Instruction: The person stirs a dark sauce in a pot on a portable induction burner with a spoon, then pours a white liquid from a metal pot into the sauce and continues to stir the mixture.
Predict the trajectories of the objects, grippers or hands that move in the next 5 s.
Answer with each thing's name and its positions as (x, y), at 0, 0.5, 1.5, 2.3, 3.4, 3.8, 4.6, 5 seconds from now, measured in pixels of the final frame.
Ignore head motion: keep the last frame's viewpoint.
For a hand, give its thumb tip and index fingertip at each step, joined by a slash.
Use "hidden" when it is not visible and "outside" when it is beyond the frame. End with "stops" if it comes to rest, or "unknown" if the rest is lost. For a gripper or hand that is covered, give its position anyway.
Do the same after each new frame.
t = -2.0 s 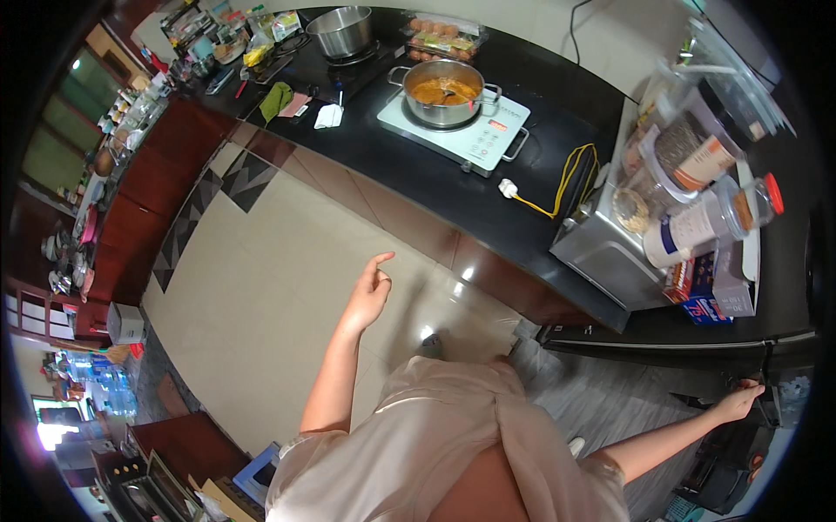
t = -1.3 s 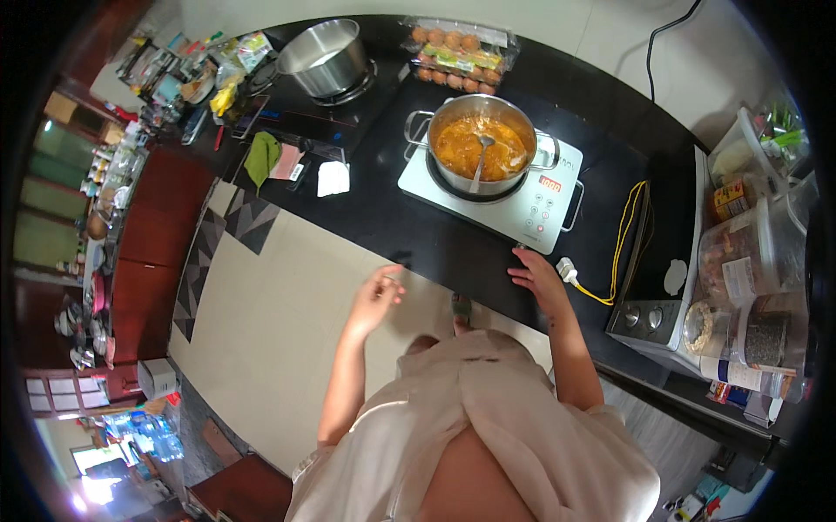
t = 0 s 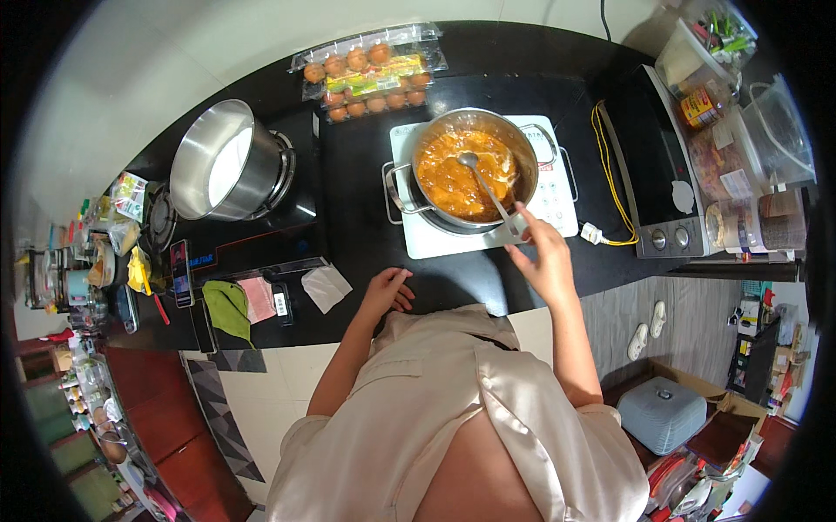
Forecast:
metal spoon: (489, 191) (481, 157) (481, 212) (486, 202) (495, 187) (480, 172) (493, 196) (493, 139)
right hand: (516, 246)/(523, 210) (502, 176)/(501, 166) (493, 222)/(495, 218) (507, 208)/(511, 208) (496, 188)/(510, 206) (493, 162)/(503, 180) (501, 174)/(509, 191) (506, 142)/(528, 154)

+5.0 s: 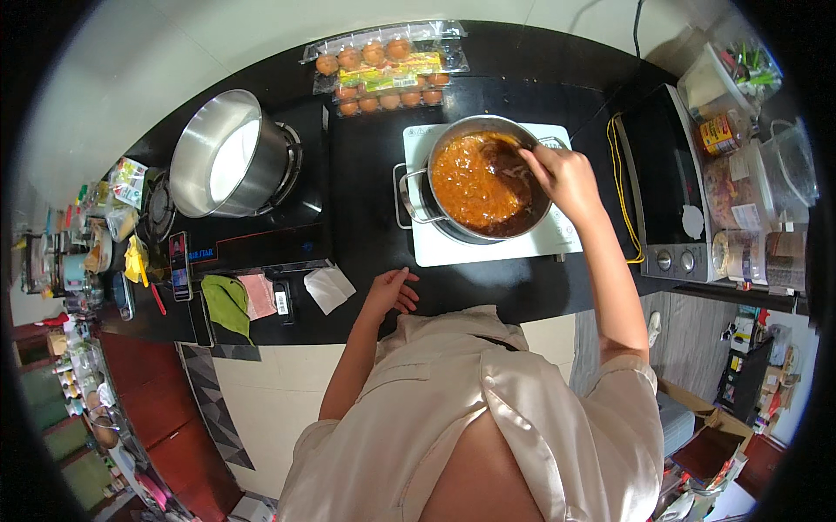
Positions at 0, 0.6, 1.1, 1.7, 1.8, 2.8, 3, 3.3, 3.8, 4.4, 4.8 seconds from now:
metal spoon: (511, 151) (517, 191) (509, 202) (510, 186) (501, 196) (525, 188) (504, 215) (503, 186) (504, 201) (504, 209) (520, 202)
right hand: (524, 155)/(544, 168) (543, 175)/(535, 198) (533, 177)/(530, 202) (520, 177)/(523, 200) (525, 178)/(527, 201) (545, 170)/(546, 192) (522, 186)/(525, 209) (527, 176)/(526, 198) (523, 182)/(529, 205) (516, 186)/(520, 209) (535, 176)/(533, 199)

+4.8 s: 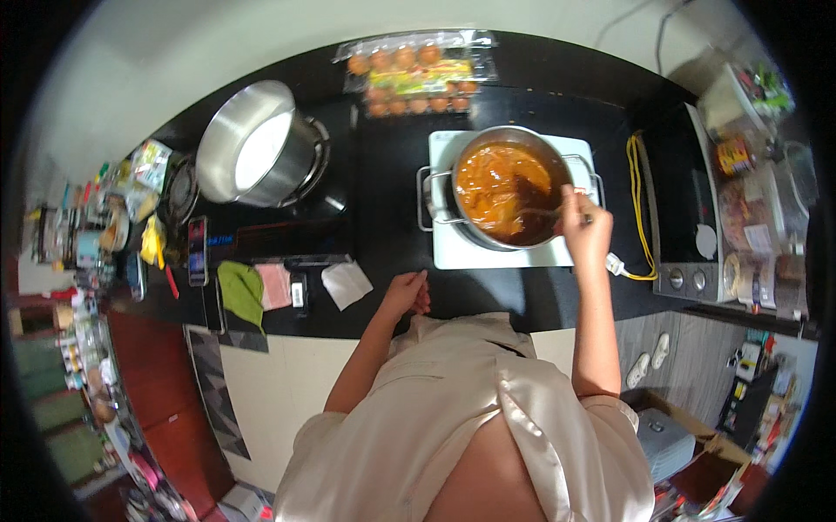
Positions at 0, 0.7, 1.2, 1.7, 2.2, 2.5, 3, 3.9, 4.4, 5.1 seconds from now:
metal spoon: (543, 213) (551, 209) (535, 196) (533, 224) (524, 197) (541, 200) (515, 214) (530, 194) (529, 216) (550, 197)
left hand: (426, 272)/(428, 287) (344, 275)/(341, 275) (336, 270)/(336, 277) (338, 285)/(337, 290) (379, 264)/(373, 246) (401, 262)/(399, 246) (352, 284)/(347, 289) (351, 283)/(335, 277) (355, 257)/(377, 265) (414, 244)/(414, 240)
right hand: (560, 188)/(556, 211) (572, 186)/(569, 207) (561, 178)/(556, 202) (554, 194)/(553, 219) (540, 179)/(541, 202) (567, 181)/(565, 206) (521, 202)/(533, 224) (546, 188)/(546, 210) (548, 194)/(548, 218) (575, 184)/(571, 204)

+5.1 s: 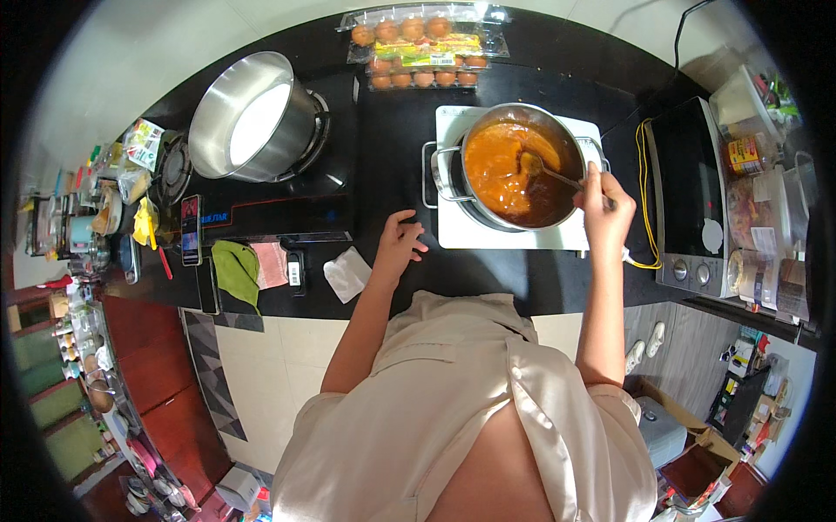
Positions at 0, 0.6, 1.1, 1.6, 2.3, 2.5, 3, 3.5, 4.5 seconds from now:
metal spoon: (559, 177) (534, 175) (538, 162) (532, 161) (531, 178) (535, 173) (548, 195) (537, 188) (520, 170)
left hand: (415, 222)/(415, 218) (415, 234)/(412, 236) (424, 242)/(422, 224) (418, 238)/(423, 226) (421, 239)/(420, 220) (423, 238)/(422, 221) stops
right hand: (586, 166)/(580, 187) (549, 166)/(553, 190) (561, 149)/(550, 166) (550, 144)/(542, 161) (548, 170)/(546, 190) (553, 156)/(545, 175) (571, 167)/(562, 192) (556, 165)/(551, 185) (539, 163)/(542, 184)

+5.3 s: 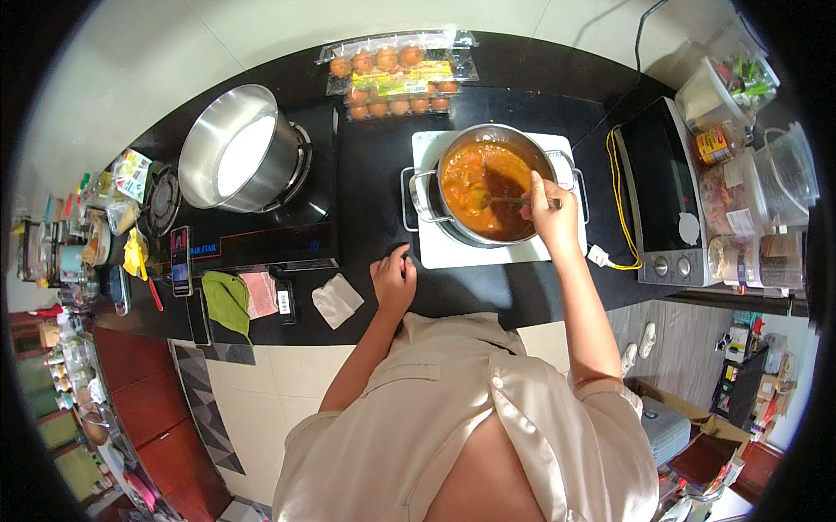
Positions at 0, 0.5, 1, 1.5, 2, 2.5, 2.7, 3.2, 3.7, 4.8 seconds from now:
metal spoon: (507, 200) (501, 200) (518, 196) (512, 205) (512, 185) (522, 213) (509, 184) (503, 214) (526, 203) (508, 215)
right hand: (528, 172)/(520, 196) (519, 188)/(519, 208) (536, 179)/(531, 199) (527, 183)/(522, 204) (535, 177)/(527, 198) (542, 186)/(534, 208) (537, 167)/(528, 187) (528, 188)/(522, 210) (544, 182)/(537, 204) (533, 185)/(527, 208)

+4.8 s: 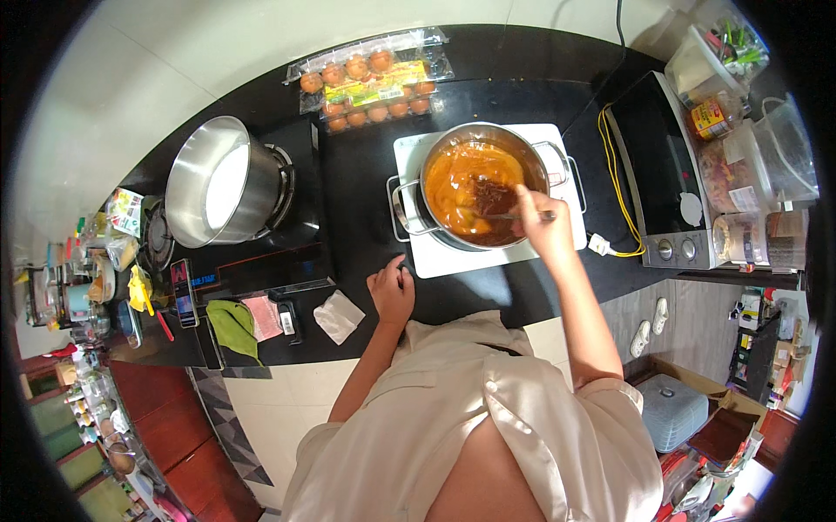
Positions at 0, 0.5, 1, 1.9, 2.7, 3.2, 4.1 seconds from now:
metal spoon: (500, 217) (517, 173) (498, 157) (517, 214) (494, 174) (516, 198) (513, 210)
right hand: (523, 183)/(520, 207) (535, 162)/(531, 183) (511, 145)/(514, 162) (526, 174)/(529, 203) (510, 159)/(510, 182) (526, 168)/(522, 194) (519, 171)/(519, 199)

